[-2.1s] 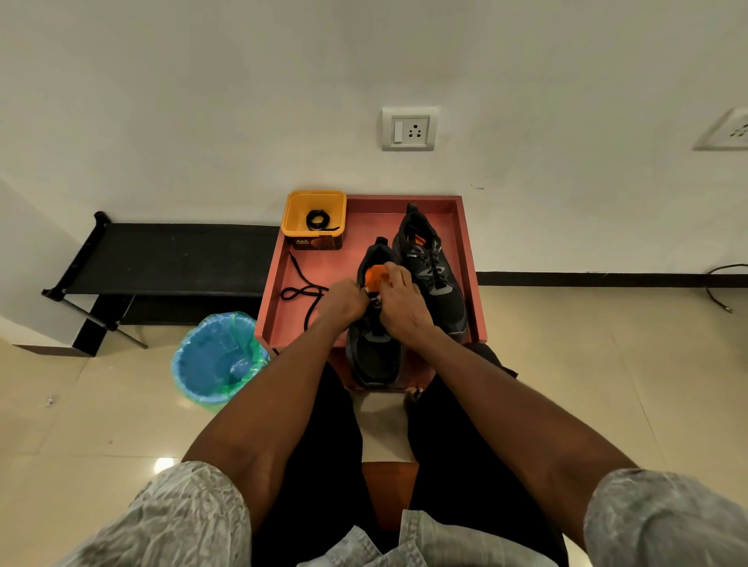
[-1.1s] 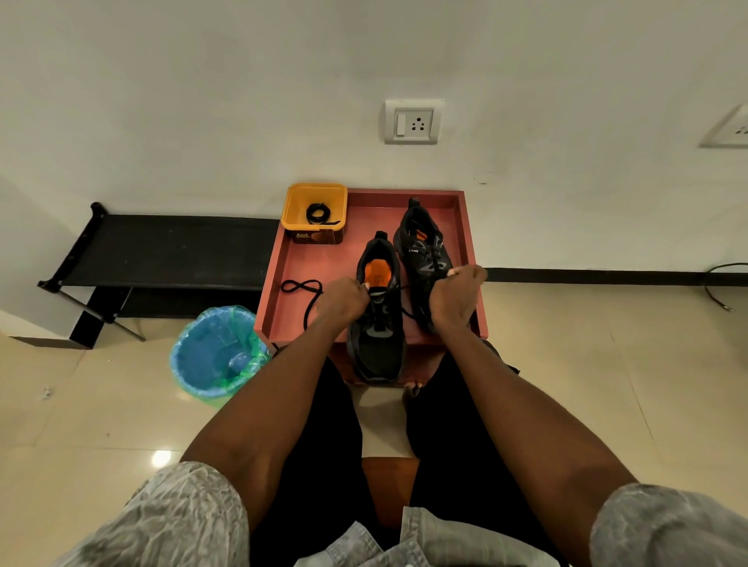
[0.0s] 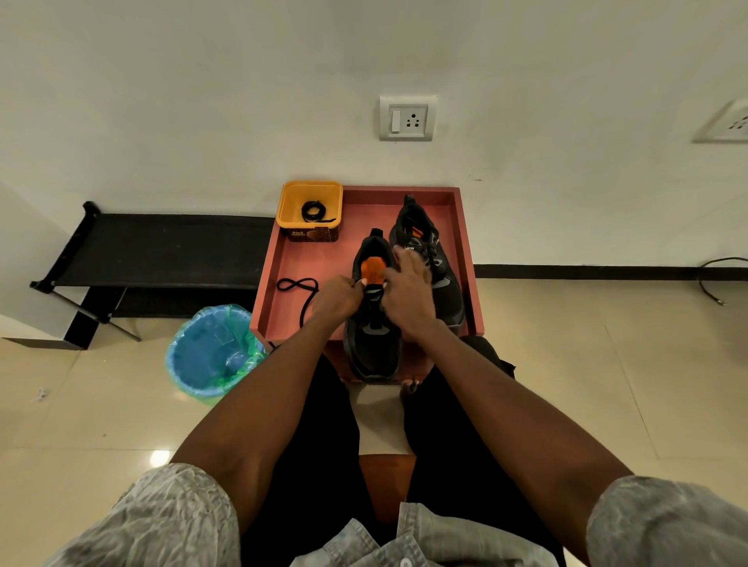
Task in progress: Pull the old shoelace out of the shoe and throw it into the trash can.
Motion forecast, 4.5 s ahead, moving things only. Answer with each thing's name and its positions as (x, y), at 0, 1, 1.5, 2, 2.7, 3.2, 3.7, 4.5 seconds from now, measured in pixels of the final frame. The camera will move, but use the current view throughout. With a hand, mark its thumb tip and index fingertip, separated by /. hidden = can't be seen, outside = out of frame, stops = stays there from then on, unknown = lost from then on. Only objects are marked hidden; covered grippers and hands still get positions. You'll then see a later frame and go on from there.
old black shoelace: (307, 286) (307, 286) (306, 288) (303, 288) (305, 293) (305, 291) (300, 290) (296, 297)
left hand: (360, 283)/(352, 302) (366, 279)/(349, 308) (377, 289)/(362, 303) (353, 303)/(353, 312) (367, 288)/(355, 308) (364, 294)/(357, 306) stops
right hand: (389, 293)/(383, 277) (385, 291)/(400, 286) (378, 297)/(391, 296) (403, 300)/(409, 299) (376, 312)/(371, 300) (411, 310)/(407, 303) (382, 306)/(380, 293) (388, 301)/(384, 298)

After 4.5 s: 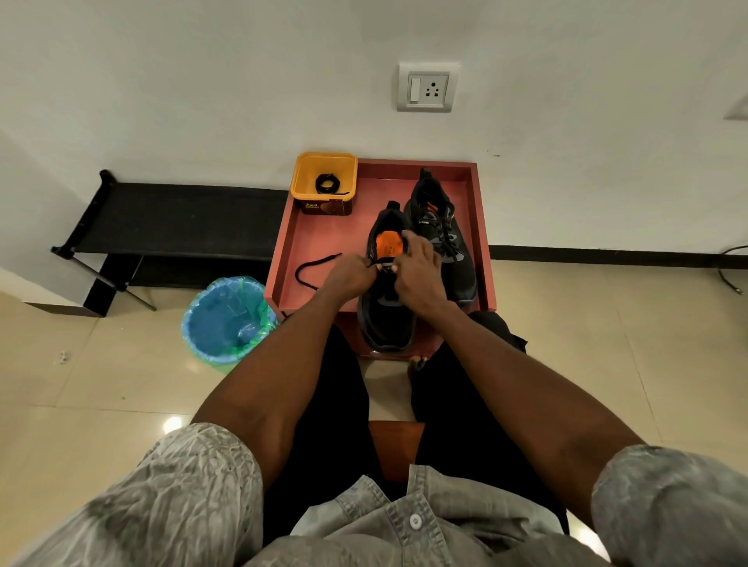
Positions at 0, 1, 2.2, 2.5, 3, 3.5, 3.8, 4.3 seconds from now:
old black shoelace: (311, 267) (427, 264) (405, 265) (390, 270) (400, 266) (388, 265) (377, 267) (377, 263)
left hand: (377, 269)/(365, 283) (380, 265)/(366, 283) (388, 266)/(376, 280) (381, 267)/(379, 270) (393, 269)/(398, 264) (369, 267)/(376, 267) (361, 265)/(363, 256) (355, 253)/(358, 254)
right hand: (401, 273)/(398, 270) (460, 262)/(466, 250) (424, 262)/(431, 251) (404, 265)/(414, 257) (412, 266)/(407, 260) (410, 267)/(411, 253) (408, 266)/(406, 253) (408, 264)/(404, 252)

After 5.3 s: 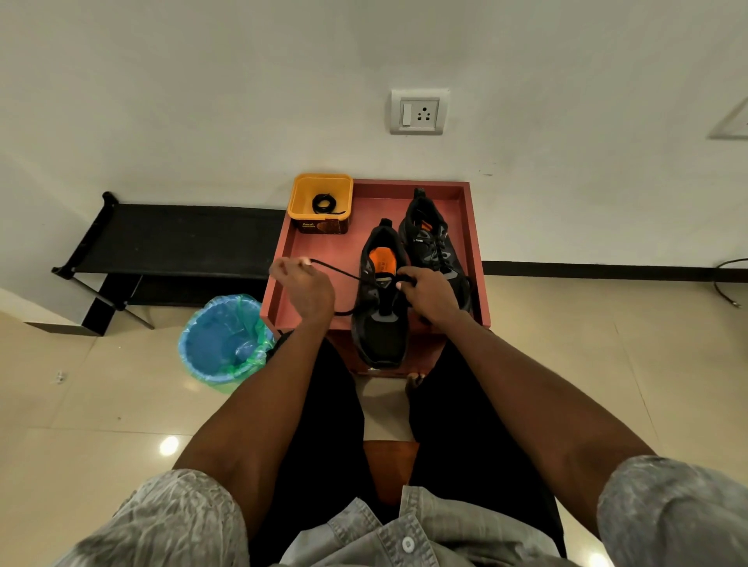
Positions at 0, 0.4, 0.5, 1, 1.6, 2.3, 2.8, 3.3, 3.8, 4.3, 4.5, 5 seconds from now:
old black shoelace: (339, 272) (323, 296) (323, 295) (344, 279) (308, 290) (306, 290) (310, 294) (313, 293) (313, 293) (309, 292) (312, 292) (343, 285)
left hand: (305, 266)/(304, 264) (385, 295)/(389, 282) (386, 300)/(388, 287) (328, 277)/(322, 255) (367, 302)/(367, 271) (354, 308)/(354, 302) (384, 303)/(378, 292) (374, 292)/(376, 297) (384, 303)/(386, 307) (357, 293)/(364, 282) (384, 306)/(389, 297) (335, 290)/(333, 286)
right hand: (398, 282)/(398, 270) (397, 282)/(394, 272) (397, 282)/(393, 271) (397, 282)/(396, 269) (393, 299)/(406, 265) (410, 303)/(411, 305) (395, 291)/(406, 294) (396, 291)/(408, 293) (394, 293)/(406, 293) (393, 292)/(406, 293) (393, 291)/(404, 293) (399, 291)/(409, 295)

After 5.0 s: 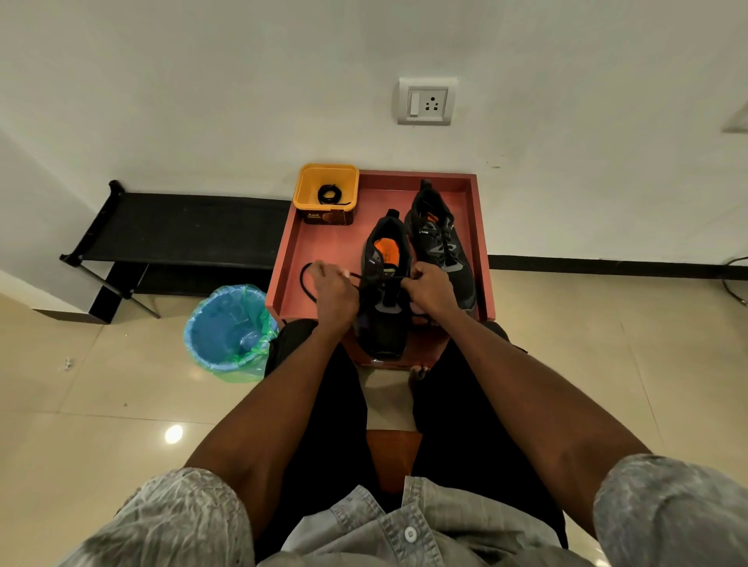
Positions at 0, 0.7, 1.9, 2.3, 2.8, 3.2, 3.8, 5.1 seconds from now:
old black shoelace: (348, 276) (309, 283) (302, 285) (319, 285) (337, 295) (305, 285) (331, 306) (306, 286)
left hand: (340, 280)/(338, 276) (360, 278)/(360, 279) (341, 272)/(343, 255) (378, 287)/(379, 289) (310, 272)/(288, 258) (383, 276)/(373, 284) (322, 261)/(320, 258) (374, 277)/(361, 293)
right hand: (404, 282)/(414, 286) (401, 282)/(413, 285) (399, 282)/(409, 285) (399, 283)/(409, 285) (403, 281)/(411, 283) (391, 285)/(401, 286) (391, 285)/(405, 274) (387, 291)/(384, 278)

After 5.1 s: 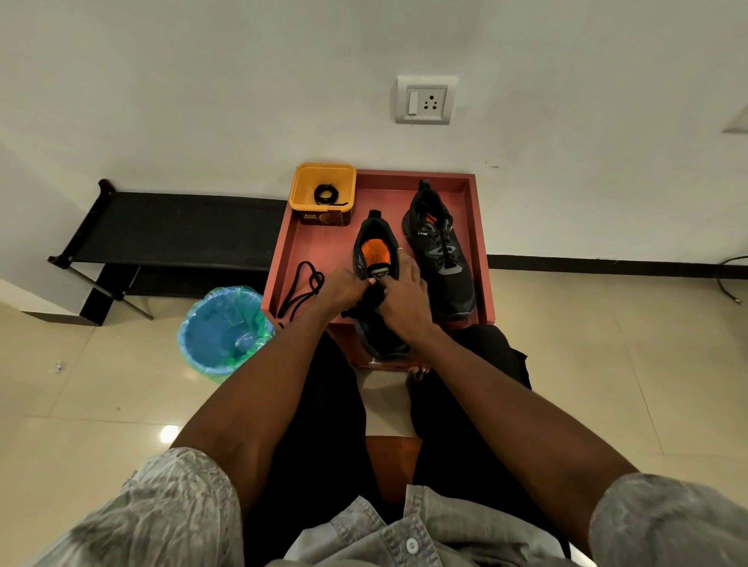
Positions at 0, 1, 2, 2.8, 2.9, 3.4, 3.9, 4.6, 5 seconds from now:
old black shoelace: (303, 290) (302, 294) (307, 303) (305, 306) (304, 305) (305, 306) (311, 304) (304, 309) (302, 308)
left hand: (373, 280)/(360, 296) (366, 282)/(363, 292) (369, 285)/(361, 299) (374, 281)/(362, 299) (376, 282)/(361, 299) (375, 281)/(368, 303) (385, 302)/(377, 301) (383, 281)/(369, 290) (367, 287)/(365, 291)
right hand: (386, 295)/(382, 281) (385, 300)/(383, 289) (420, 284)/(422, 279) (418, 280)/(419, 273) (444, 279)/(451, 268) (393, 296)/(390, 289) (431, 283)/(434, 258) (387, 305)/(385, 299) (400, 298)/(400, 294)

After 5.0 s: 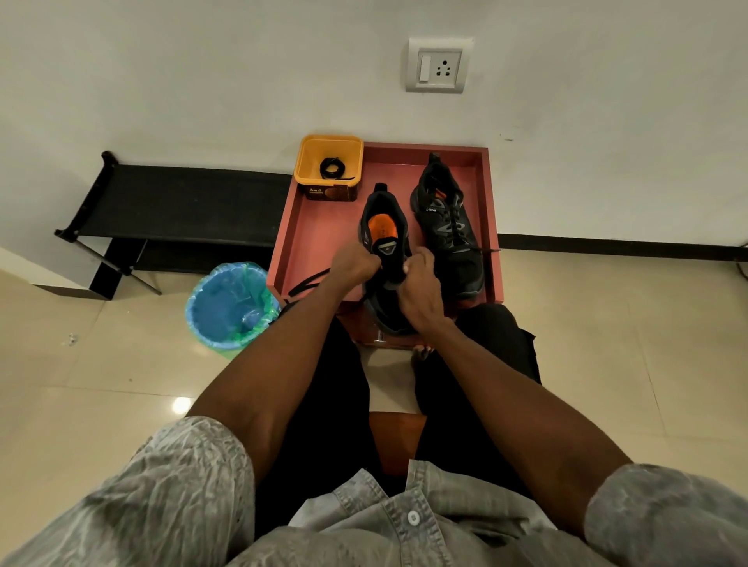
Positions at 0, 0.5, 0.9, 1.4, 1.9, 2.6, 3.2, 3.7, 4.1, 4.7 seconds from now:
old black shoelace: (307, 284) (311, 283) (313, 282) (314, 281) (308, 284) (387, 275) (421, 271) (426, 268) (390, 277) (430, 275)
left hand: (373, 264)/(371, 268) (380, 263)/(376, 276) (380, 262)/(378, 277) (380, 265)/(370, 279) (381, 263)/(371, 279) (379, 265)/(368, 281) (380, 265)/(369, 284) (379, 265)/(367, 284) (380, 265)/(367, 282) (382, 262)/(373, 287)
right hand: (407, 276)/(407, 272) (387, 280)/(387, 263) (384, 277)/(388, 271) (410, 275)/(409, 266) (393, 280)/(391, 270) (398, 281)/(393, 264) (437, 259)/(437, 238) (459, 259)/(469, 245) (394, 279)/(391, 266) (453, 260)/(447, 255)

